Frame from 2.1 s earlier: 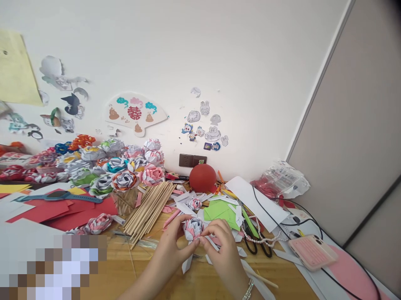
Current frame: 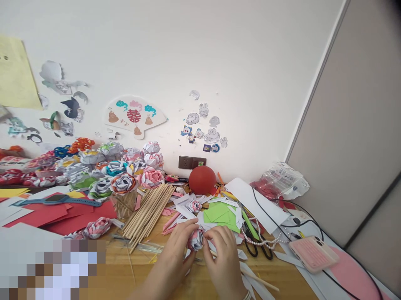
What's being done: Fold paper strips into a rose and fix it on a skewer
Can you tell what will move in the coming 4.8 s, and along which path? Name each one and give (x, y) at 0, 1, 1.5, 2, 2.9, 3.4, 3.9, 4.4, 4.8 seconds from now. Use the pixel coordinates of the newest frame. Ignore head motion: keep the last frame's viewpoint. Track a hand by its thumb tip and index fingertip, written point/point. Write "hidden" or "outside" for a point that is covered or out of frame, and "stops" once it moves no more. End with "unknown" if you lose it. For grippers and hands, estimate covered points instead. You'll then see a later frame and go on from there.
right hand: (209, 239)/(204, 242) (206, 237)/(205, 239) (207, 237)/(205, 238) (209, 237)/(204, 239) (205, 240)/(202, 244) (206, 236)/(203, 242) (203, 237)/(203, 244) (200, 237)/(201, 244) (205, 238)/(203, 243)

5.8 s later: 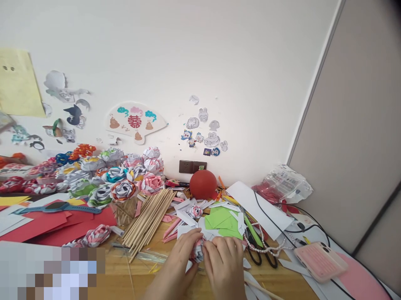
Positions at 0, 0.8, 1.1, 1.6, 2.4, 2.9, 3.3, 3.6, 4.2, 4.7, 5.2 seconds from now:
left hand: (188, 262)/(204, 237) (193, 261)/(200, 231) (190, 260)/(199, 230) (190, 260)/(199, 232) (191, 260)/(201, 232) (191, 262)/(203, 234) (194, 255)/(197, 231) (195, 252)/(198, 231) (184, 257)/(200, 227) (185, 254)/(199, 227) (186, 252)/(199, 227)
right hand: (209, 245)/(204, 247) (212, 245)/(207, 248) (206, 250)/(203, 254) (208, 247)/(205, 253) (208, 247)/(206, 247) (208, 245)/(204, 245) (210, 244)/(207, 248) (208, 247)/(203, 250) (209, 247)/(204, 252) (207, 248)/(202, 253) (203, 247)/(200, 255)

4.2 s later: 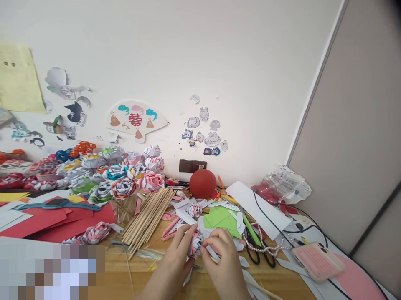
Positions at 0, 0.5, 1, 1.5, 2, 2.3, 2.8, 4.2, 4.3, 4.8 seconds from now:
right hand: (208, 246)/(203, 250) (206, 247)/(201, 252) (202, 245)/(199, 253) (203, 249)/(197, 252) (202, 249)/(199, 254) (202, 244)/(197, 256) (201, 249)/(199, 257) (204, 246)/(203, 255) (204, 247)/(204, 256) (203, 249)/(197, 252)

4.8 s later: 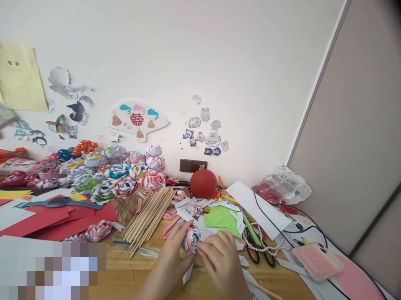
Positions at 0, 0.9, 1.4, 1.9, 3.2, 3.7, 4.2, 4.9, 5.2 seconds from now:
right hand: (204, 247)/(197, 250) (204, 244)/(203, 254) (203, 246)/(197, 254) (208, 244)/(201, 246) (202, 243)/(203, 247) (203, 247)/(204, 249) (203, 247)/(205, 243) (205, 251)/(198, 251) (203, 250)/(199, 254)

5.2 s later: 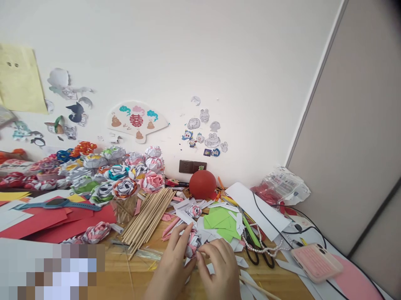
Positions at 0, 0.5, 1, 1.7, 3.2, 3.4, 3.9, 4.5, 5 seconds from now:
right hand: (202, 251)/(199, 255) (203, 247)/(202, 251) (204, 247)/(202, 252) (201, 248)/(199, 256) (201, 248)/(202, 258) (202, 248)/(201, 258) (203, 250)/(200, 258) (209, 250)/(201, 244) (206, 244)/(205, 251)

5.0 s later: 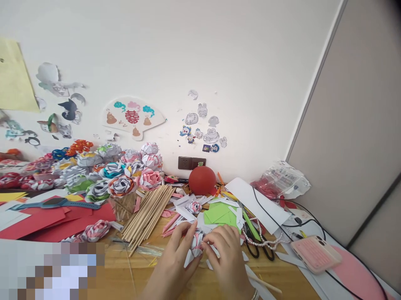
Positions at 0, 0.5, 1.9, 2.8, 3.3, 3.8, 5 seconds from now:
pink and white paper rose: (197, 243) (198, 245) (197, 243) (199, 244) (198, 245) (199, 242) (188, 247)
left hand: (193, 247)/(199, 223) (193, 249)/(200, 224) (190, 248)/(199, 224) (188, 250)/(201, 226) (187, 250)/(200, 226) (196, 254)/(201, 228) (185, 238)/(193, 235)
right hand: (205, 240)/(205, 247) (208, 241)/(206, 250) (204, 244)/(204, 249) (200, 248)/(204, 252) (199, 248)/(205, 251) (212, 232)/(212, 235) (202, 247)/(198, 248)

